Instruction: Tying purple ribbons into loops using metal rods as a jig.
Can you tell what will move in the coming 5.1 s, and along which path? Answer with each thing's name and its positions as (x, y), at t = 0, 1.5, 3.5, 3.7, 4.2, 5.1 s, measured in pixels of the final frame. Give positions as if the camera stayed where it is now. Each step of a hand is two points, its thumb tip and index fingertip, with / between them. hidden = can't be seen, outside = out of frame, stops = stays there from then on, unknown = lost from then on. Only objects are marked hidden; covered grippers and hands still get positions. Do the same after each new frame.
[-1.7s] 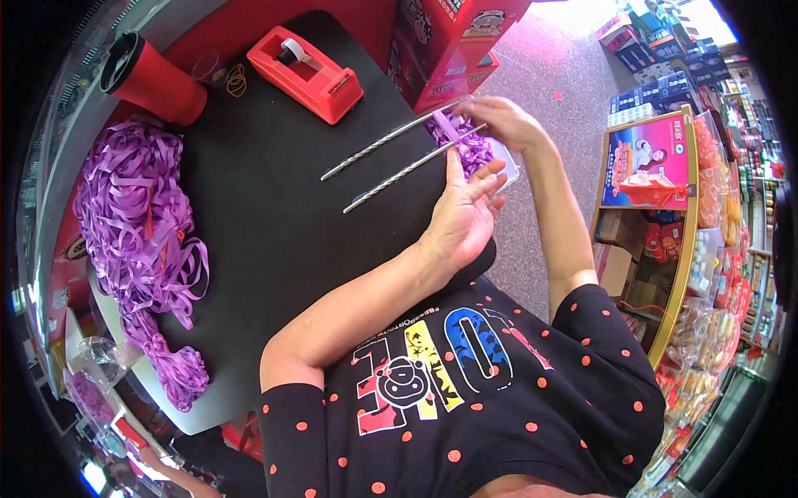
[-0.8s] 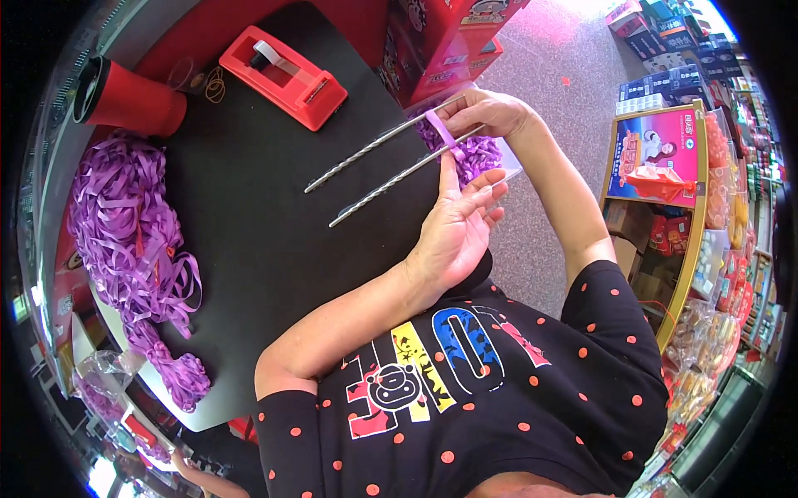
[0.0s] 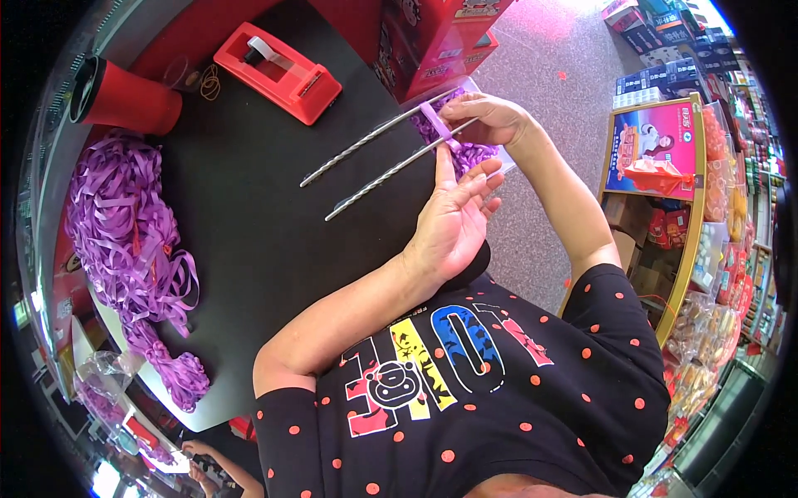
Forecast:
left hand: (479, 175)/(449, 140) (481, 168)/(460, 132) (176, 303)/(172, 294) (157, 322)/(150, 317) (238, 287)/(220, 279) (176, 303)/(167, 297)
right hand: (446, 109)/(437, 117) (436, 128)/(443, 116) (499, 112)/(498, 100) (507, 106)/(503, 96) (522, 101)/(513, 88) (421, 157)/(409, 155)

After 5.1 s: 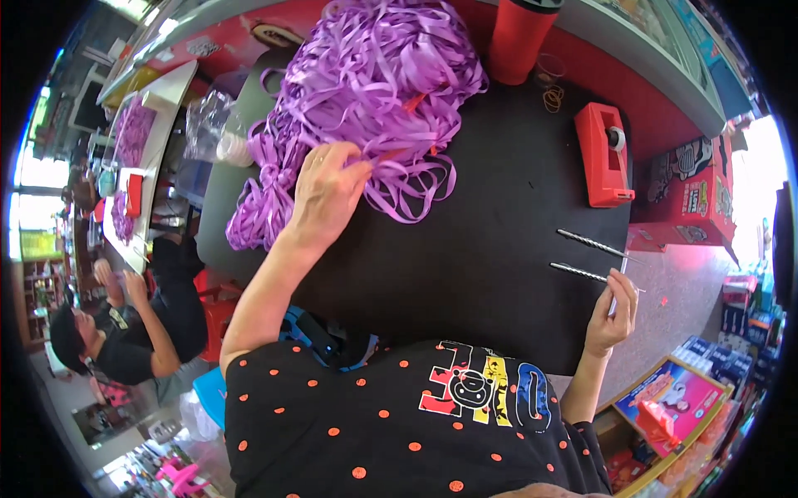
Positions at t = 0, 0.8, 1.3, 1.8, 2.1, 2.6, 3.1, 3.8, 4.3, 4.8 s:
loose bunch of purple ribbons: hidden (359, 48) outside (446, 194) (459, 211) (459, 211) (471, 227) (478, 184) (467, 179) (688, 351)
left hand: (366, 176)/(368, 163) (374, 40)/(359, 24) unknown

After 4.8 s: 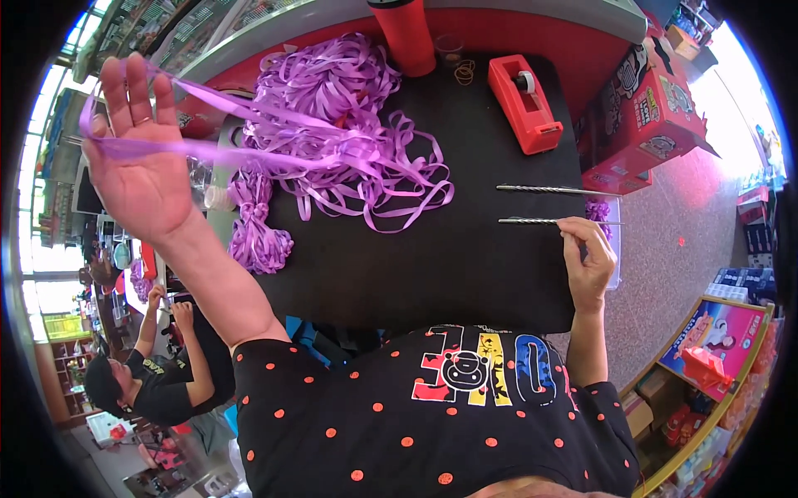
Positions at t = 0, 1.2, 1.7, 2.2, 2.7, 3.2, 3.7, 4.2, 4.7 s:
purple ribbon strip: (337, 156) (443, 153) (539, 122) (610, 158) (590, 172) (678, 216) (675, 234) (667, 249) (650, 248)
loose bunch of purple ribbons: (380, 172) (366, 186) (386, 176) (386, 176) (386, 176) (397, 178) stops
long purple ribbon loop: (212, 147) (298, 163) (344, 181) (480, 164) stops
left hand: (88, 140)/(113, 73) (167, 185)/(184, 158) (188, 195)/(199, 190) (457, 192)/(474, 150) (462, 177)/(476, 188) (332, 179)/(343, 157) (638, 264)/(653, 234) (662, 214)/(664, 231) (659, 228)/(658, 231)
right hand: (568, 235)/(566, 227) (480, 154)/(471, 156) (613, 98)/(597, 84) (683, 118)/(654, 85) (695, 165)/(678, 139) (711, 200)/(702, 178) (715, 218)/(707, 198) (683, 270)/(680, 260) (648, 260)/(654, 249)

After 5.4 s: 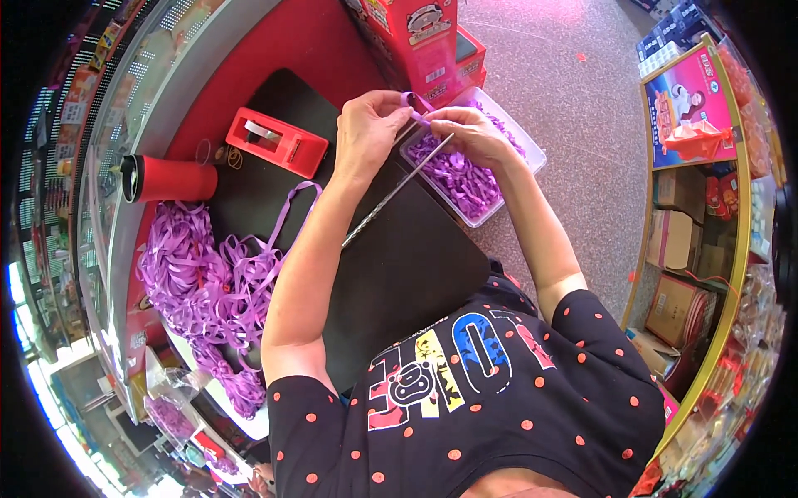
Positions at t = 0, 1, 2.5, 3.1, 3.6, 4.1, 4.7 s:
purple ribbon strip: (418, 110) (405, 146) (417, 164) (424, 173) (432, 176) (430, 177) (468, 206)
left hand: (407, 109)/(397, 99) (396, 142)/(390, 136) (394, 144)/(388, 140) (394, 144)/(387, 140) (393, 141)/(386, 137) stops
right hand: (434, 123)/(426, 126) (416, 138)/(406, 134) (439, 189)/(440, 181) (460, 207)/(456, 197) (473, 207)/(477, 198) (471, 220)/(468, 214) (534, 275)/(538, 270)

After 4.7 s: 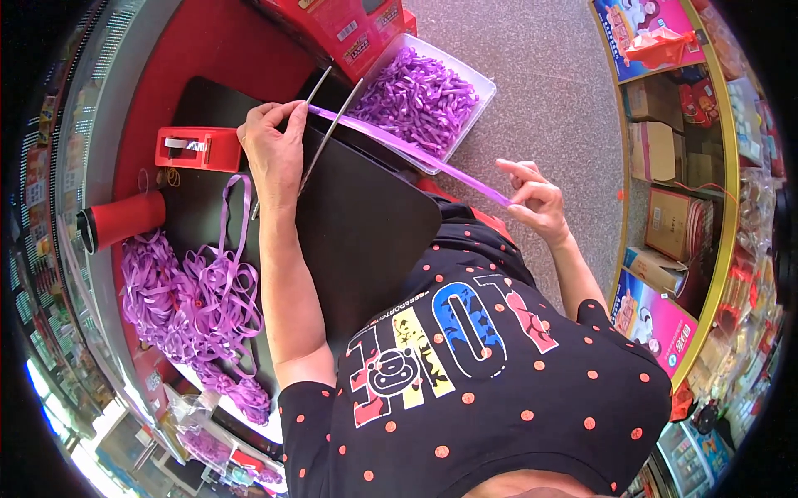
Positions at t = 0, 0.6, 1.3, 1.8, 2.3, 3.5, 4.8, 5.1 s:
purple ribbon strip: (409, 151) (417, 146) (242, 82) (294, 90) (354, 108) (306, 100) (336, 108) (343, 104)
left hand: (307, 105)/(301, 104) (303, 101)/(299, 99) (315, 102)/(313, 99) (319, 117)/(313, 106) (319, 118)/(314, 105) (320, 115)/(312, 107) (307, 106)/(297, 89) (371, 128)/(393, 122)
right hand: (505, 211)/(509, 204) (528, 207)/(530, 182) (124, 27)/(111, 33) (236, 35)/(230, 42) (390, 102)/(376, 100) (281, 15)/(248, 30) (377, 90)/(375, 79) (374, 82)/(378, 68)

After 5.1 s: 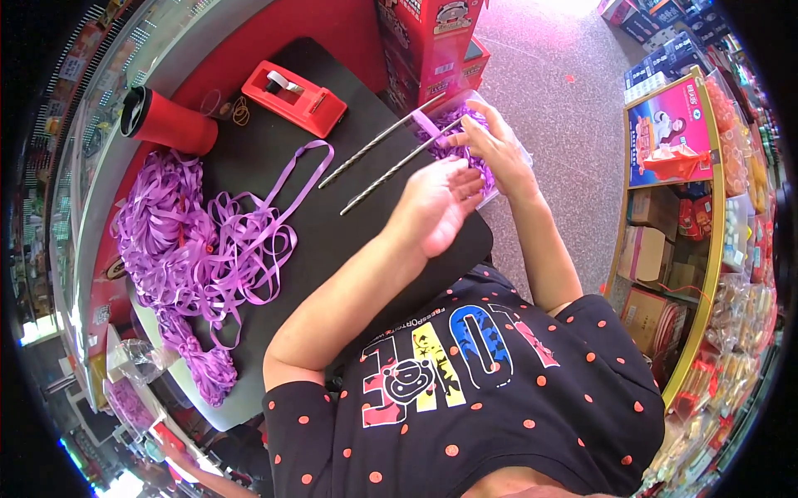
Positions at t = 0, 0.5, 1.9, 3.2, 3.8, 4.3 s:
left hand: (459, 154)/(472, 157) (418, 131)/(456, 122) unknown
right hand: (466, 120)/(464, 111) (466, 114)/(462, 106) (311, 75)/(321, 79) (441, 102)/(442, 106) (483, 155)/(482, 150) (489, 150)/(482, 141)

